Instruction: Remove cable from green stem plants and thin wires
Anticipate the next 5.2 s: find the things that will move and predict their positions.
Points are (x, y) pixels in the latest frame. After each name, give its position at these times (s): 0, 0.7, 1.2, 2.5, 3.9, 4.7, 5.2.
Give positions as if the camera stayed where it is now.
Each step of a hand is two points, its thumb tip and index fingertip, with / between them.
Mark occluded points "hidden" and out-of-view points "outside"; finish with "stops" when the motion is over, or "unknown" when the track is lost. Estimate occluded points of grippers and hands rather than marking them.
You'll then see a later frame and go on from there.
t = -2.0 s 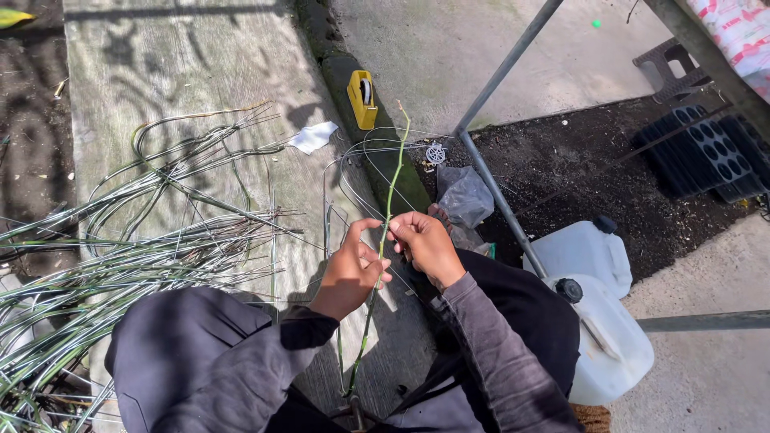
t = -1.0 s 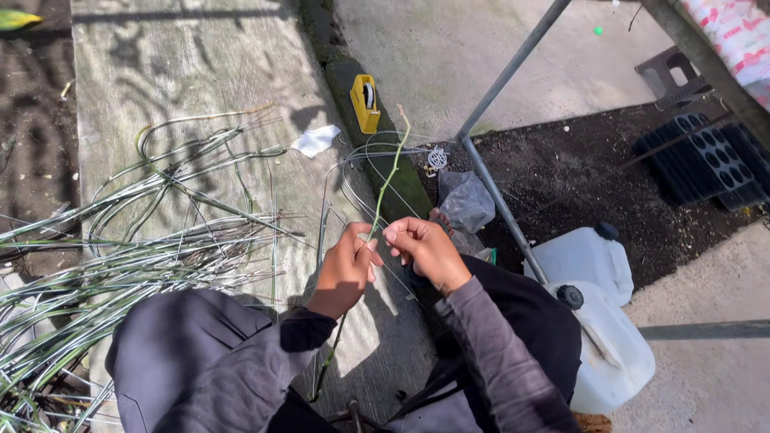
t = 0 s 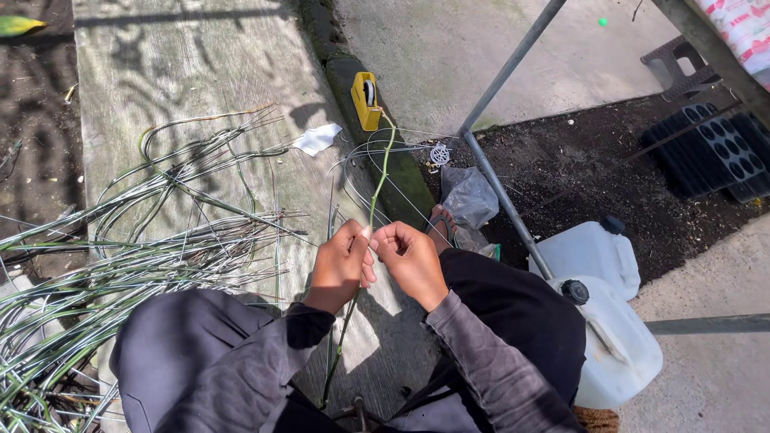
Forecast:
green plant stem tied to a thin wire: (366, 244) (366, 242) (368, 247) (339, 241) (341, 257) (348, 272) (347, 272)
left hand: (364, 231)/(371, 249) (367, 229)/(373, 256) (366, 226)/(375, 251) (362, 223)/(361, 231) (340, 225)/(345, 235) (355, 250)/(353, 262) (353, 248)/(351, 266)
right hand: (373, 243)/(374, 241) (380, 240)/(377, 241) (385, 237)/(382, 235) (390, 233)/(385, 226) (369, 237)/(368, 242) (347, 264)/(348, 271) (351, 267)/(351, 271)

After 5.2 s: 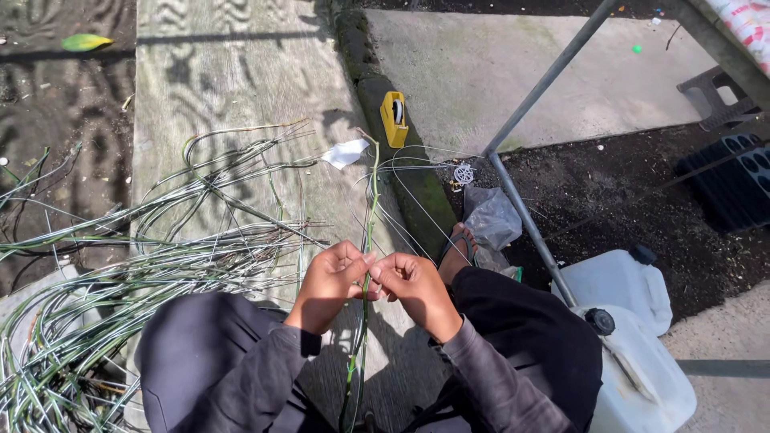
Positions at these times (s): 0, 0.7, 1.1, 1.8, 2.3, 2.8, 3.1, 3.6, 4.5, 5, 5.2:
green plant stem tied to a thin wire: (367, 274) (373, 275) (376, 269) (373, 271) (374, 275) (373, 276) (377, 274) (368, 269) (404, 249) (393, 247) (399, 247)
left hand: (375, 252)/(371, 269) (376, 251)/(379, 261) (375, 270)/(371, 262) (370, 277)/(364, 285) (368, 275)/(372, 280) (372, 278)/(370, 287) (369, 272)/(369, 277) (370, 259)/(371, 273) (403, 238)/(400, 251) (396, 224)/(397, 237) (400, 227)/(400, 242)
right hand: (372, 270)/(371, 274) (377, 271)/(372, 270) (388, 270)/(384, 271) (381, 273)/(378, 280) (385, 272)/(382, 272) (386, 273)/(383, 271) (389, 268)/(386, 271) (384, 273)/(381, 258) (417, 242)/(413, 252) (415, 244)/(421, 233) (412, 250)/(426, 236)

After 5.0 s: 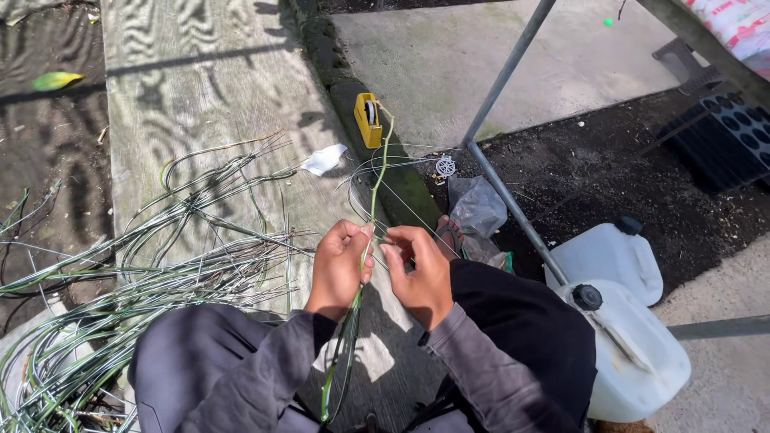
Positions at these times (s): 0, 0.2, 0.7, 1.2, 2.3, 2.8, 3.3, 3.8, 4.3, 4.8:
green plant stem tied to a thin wire: (366, 250) (370, 249) (371, 259) (372, 259) (372, 257) (345, 241) (372, 237) (389, 246) (386, 248) (386, 252)
left hand: (366, 226)/(369, 240) (370, 230)/(372, 244) (377, 233)/(375, 248) (373, 235)/(371, 249) (371, 240)/(376, 245) (342, 217)/(349, 221) (382, 219)/(380, 212) (396, 228)/(395, 224) (387, 240)/(393, 231) (385, 246)/(389, 236)
right hand: (384, 245)/(388, 233) (383, 251)/(395, 235) (393, 241)/(403, 225) (382, 259)/(396, 239) (394, 244)/(412, 229) (414, 263)/(415, 253) (383, 257)/(383, 255) (393, 257)/(391, 259) (394, 252)/(388, 254) (390, 261)/(387, 267)

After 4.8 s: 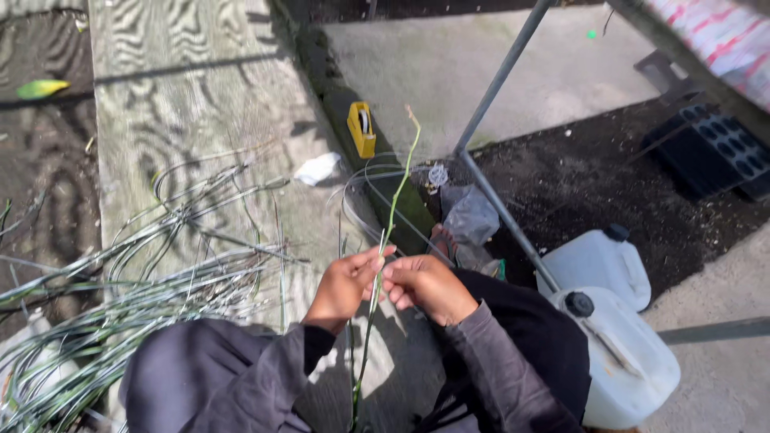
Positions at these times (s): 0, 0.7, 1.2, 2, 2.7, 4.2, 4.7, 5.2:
green plant stem tied to a thin wire: (380, 265) (372, 267) (370, 267) (364, 258) (362, 266) (358, 268) (362, 269) (364, 265)
left hand: (379, 259)/(383, 248) (368, 263)/(382, 245) (369, 262)/(378, 248) (361, 252)/(376, 237) (360, 258)/(372, 244) (360, 255)/(373, 240) (362, 259)/(373, 243) (364, 261)/(372, 244)
right hand: (385, 273)/(382, 280) (383, 272)/(384, 278) (373, 270)/(370, 276) (383, 254)/(378, 258) (370, 273)/(363, 278) stops

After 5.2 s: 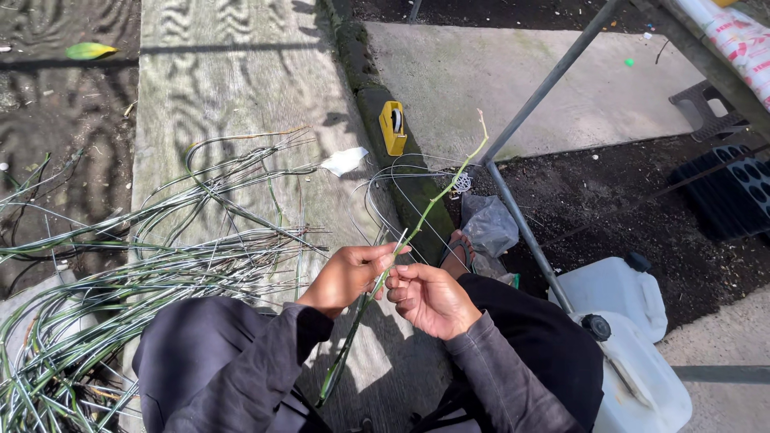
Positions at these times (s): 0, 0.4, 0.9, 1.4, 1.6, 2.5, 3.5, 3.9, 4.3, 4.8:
green plant stem tied to a thin wire: (391, 260) (393, 261) (393, 261) (395, 269) (394, 268) (385, 261) (392, 262) (397, 267) stops
left hand: (394, 255)/(402, 240) (394, 256)/(402, 240) (390, 253)/(401, 242) (392, 257)/(405, 246) (396, 255)/(410, 242) (388, 248)/(396, 244) (392, 257)/(395, 252) (395, 267)/(397, 260) (400, 273)/(401, 267) (397, 264)/(399, 259)
right hand: (399, 270)/(390, 274) (399, 270)/(391, 271) (398, 268)/(395, 267) (397, 272)/(399, 274) (402, 269)/(398, 268) (408, 257)/(403, 254) (407, 265)/(403, 250) (403, 276)/(399, 269) (403, 281)/(406, 260) (405, 273)/(414, 249)

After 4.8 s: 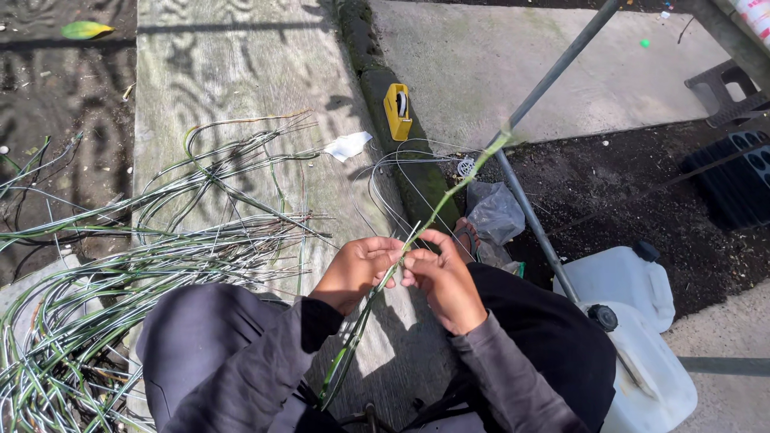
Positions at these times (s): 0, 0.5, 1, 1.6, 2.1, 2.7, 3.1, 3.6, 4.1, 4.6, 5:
left hand: (401, 252)/(403, 247) (403, 255)/(408, 249) (407, 259)/(410, 252) (401, 253)/(402, 244) (399, 255)/(398, 243) (399, 273)/(395, 255) (402, 269)/(395, 254) (398, 271)/(396, 256) (383, 265)/(388, 249) (390, 274)/(387, 250) (386, 276)/(387, 247)
right hand: (408, 261)/(418, 237) (412, 262)/(403, 267) (415, 270)/(408, 272) (416, 258)/(409, 259) (403, 259)/(407, 255) (406, 262)/(404, 257) stops

